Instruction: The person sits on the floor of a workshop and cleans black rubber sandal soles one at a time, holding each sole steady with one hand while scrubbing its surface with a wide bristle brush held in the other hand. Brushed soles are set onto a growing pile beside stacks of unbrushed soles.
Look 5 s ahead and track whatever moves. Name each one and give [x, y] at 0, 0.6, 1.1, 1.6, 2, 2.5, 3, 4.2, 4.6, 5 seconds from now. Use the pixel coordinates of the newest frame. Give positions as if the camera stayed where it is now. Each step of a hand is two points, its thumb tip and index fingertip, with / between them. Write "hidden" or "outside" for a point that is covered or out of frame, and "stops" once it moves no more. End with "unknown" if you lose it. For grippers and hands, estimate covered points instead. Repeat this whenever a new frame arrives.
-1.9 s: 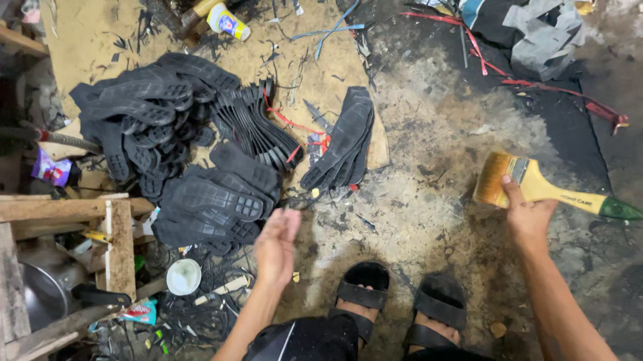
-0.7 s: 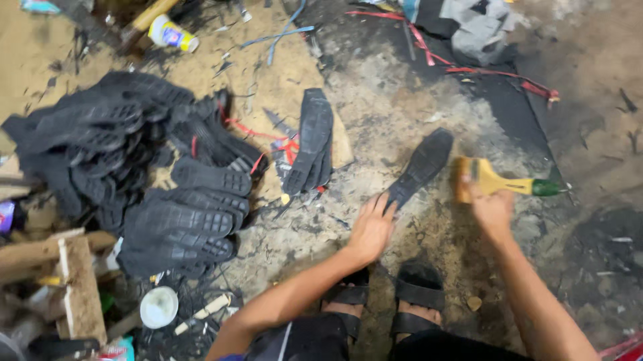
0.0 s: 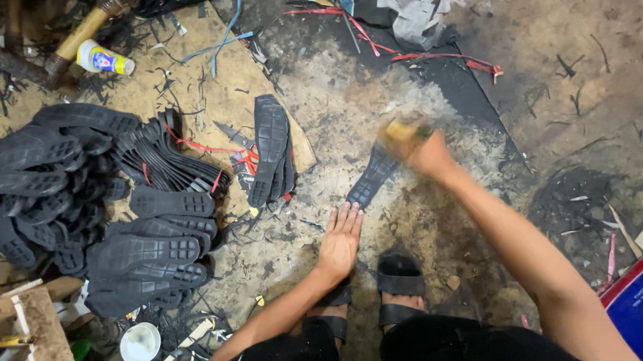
wide yellow brush with green handle tip: [404, 135] [382, 157] [379, 168] [426, 94] [487, 161] [427, 166] [371, 183] [468, 141] [517, 154] [514, 149]
black rubber sole: [374, 172] [378, 162] [378, 159] [378, 160] [391, 161] [380, 170] [383, 163] [387, 163] [320, 115] [391, 171]
left hand: [354, 235]/[359, 209] [354, 233]/[359, 208] [353, 233]/[358, 208] [359, 220]/[359, 208] [406, 141]/[394, 127] [363, 222]/[364, 197] [362, 234]/[366, 211] [377, 208]/[362, 182] [295, 122]/[291, 112] [369, 202]/[392, 179]
right hand: [388, 151]/[390, 145] [379, 160]/[372, 145] [379, 171]/[375, 158] [402, 110]/[405, 103] [451, 151]/[463, 148] [404, 168]/[409, 159] [380, 162]/[383, 155] [442, 122]/[452, 121] [487, 136]/[499, 126] [487, 136]/[502, 125]

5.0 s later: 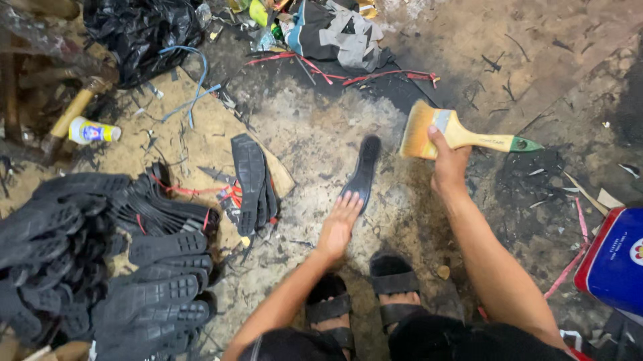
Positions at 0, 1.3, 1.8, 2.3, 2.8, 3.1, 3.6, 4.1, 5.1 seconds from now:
wide yellow brush with green handle tip: [460, 135] [344, 194] [414, 143] [368, 149] [372, 131] [359, 179] [407, 149] [415, 140] [426, 157]
black rubber sole: [362, 175] [339, 203] [348, 177] [342, 178] [340, 172] [340, 172] [328, 176] [136, 199] [147, 212]
left hand: [349, 208]/[363, 183] [323, 229]/[321, 220] [347, 211]/[343, 191] [349, 253]/[346, 227] [349, 251]/[347, 225] [347, 253]/[346, 228] [352, 221]/[342, 199] [218, 234]/[219, 219] [222, 180]/[188, 178]
right hand: [435, 129]/[446, 118] [345, 190]/[345, 178] [386, 142]/[392, 138] [359, 168]/[363, 162] [365, 134]/[365, 122] [355, 177]/[351, 164] [381, 149]/[387, 146] [388, 145]/[400, 136] [397, 157]/[406, 156]

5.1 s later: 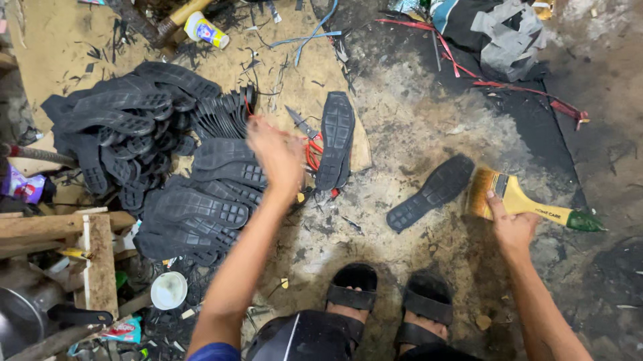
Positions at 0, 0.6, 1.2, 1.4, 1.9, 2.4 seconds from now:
wide yellow brush with green handle tip: [525, 205] [547, 212] [522, 196] [514, 195] [527, 204] [491, 166]
bundle of stacked black soles: [225, 115] [253, 105] [309, 100] stops
left hand: [304, 136]/[275, 121] [267, 107]/[204, 77] [353, 183]/[348, 159] [306, 131]/[273, 107] [303, 166]/[291, 146] [386, 259]/[399, 232]
right hand: [491, 190]/[500, 192] [509, 197]/[515, 199] [486, 189]/[491, 191] [477, 187]/[482, 190] [492, 193]/[496, 198] [458, 179]/[466, 179]

